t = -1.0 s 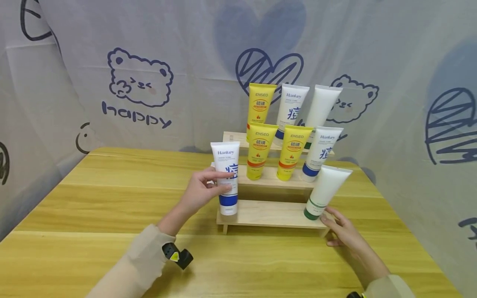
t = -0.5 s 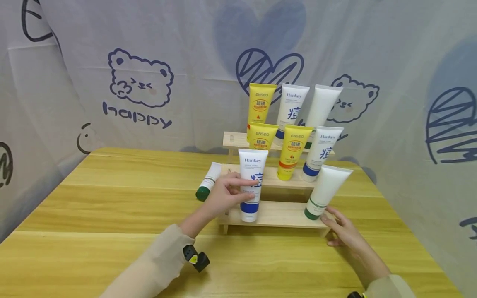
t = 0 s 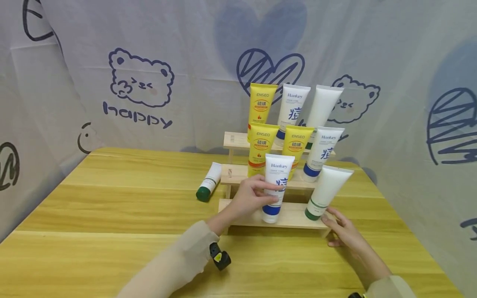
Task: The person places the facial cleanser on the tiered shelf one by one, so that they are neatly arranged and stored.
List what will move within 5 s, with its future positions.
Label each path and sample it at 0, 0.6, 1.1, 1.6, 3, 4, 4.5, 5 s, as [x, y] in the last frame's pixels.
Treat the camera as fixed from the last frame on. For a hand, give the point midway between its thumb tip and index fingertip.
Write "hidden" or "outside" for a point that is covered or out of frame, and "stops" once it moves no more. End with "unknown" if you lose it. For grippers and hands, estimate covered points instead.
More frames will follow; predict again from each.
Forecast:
white Hankey cleanser tube with blue band: [276, 187] [291, 188] [295, 191] stops
left hand: [276, 191] [288, 194] [292, 198] [285, 197] [226, 174] [210, 173] [212, 176] [215, 180]

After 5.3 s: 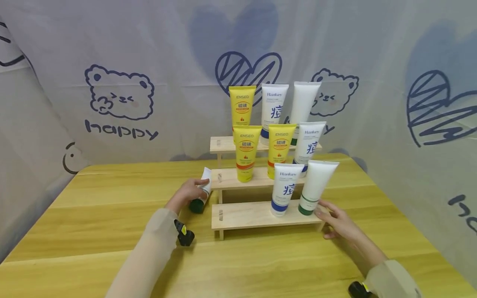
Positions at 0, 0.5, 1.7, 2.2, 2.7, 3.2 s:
white cleanser tube with green cap: [202, 190] [202, 193] [192, 181] [205, 183] [235, 185] [246, 188]
left hand: [208, 187] [208, 188] [199, 175] [215, 176] [245, 182] [254, 188]

